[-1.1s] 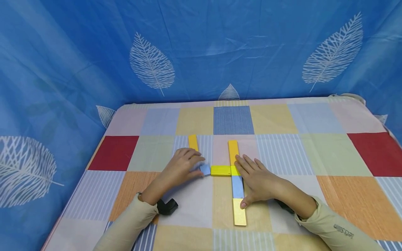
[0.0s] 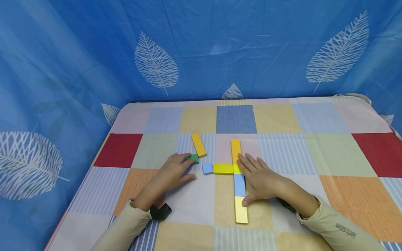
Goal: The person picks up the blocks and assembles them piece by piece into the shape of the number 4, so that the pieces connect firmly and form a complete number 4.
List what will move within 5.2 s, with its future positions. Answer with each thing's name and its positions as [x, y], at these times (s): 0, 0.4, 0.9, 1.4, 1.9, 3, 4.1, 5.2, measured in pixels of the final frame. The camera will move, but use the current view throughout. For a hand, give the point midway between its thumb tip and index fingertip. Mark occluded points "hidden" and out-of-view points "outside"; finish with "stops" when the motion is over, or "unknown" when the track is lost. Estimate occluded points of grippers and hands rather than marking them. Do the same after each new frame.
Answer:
small green block: [194, 159] [201, 158] [208, 155] [205, 150] [192, 144] [188, 137] stops
long orange-yellow block: [199, 145] [202, 144] [206, 142] [207, 141] [207, 141] [208, 142] [205, 148] [206, 150]
left hand: [197, 169] [204, 168] [211, 167] [207, 160] [196, 152] [215, 152] [211, 152] [209, 151]

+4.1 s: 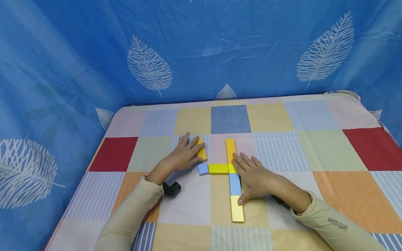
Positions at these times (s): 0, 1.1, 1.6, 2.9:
left hand: [206, 152] [204, 151] [192, 150] unknown

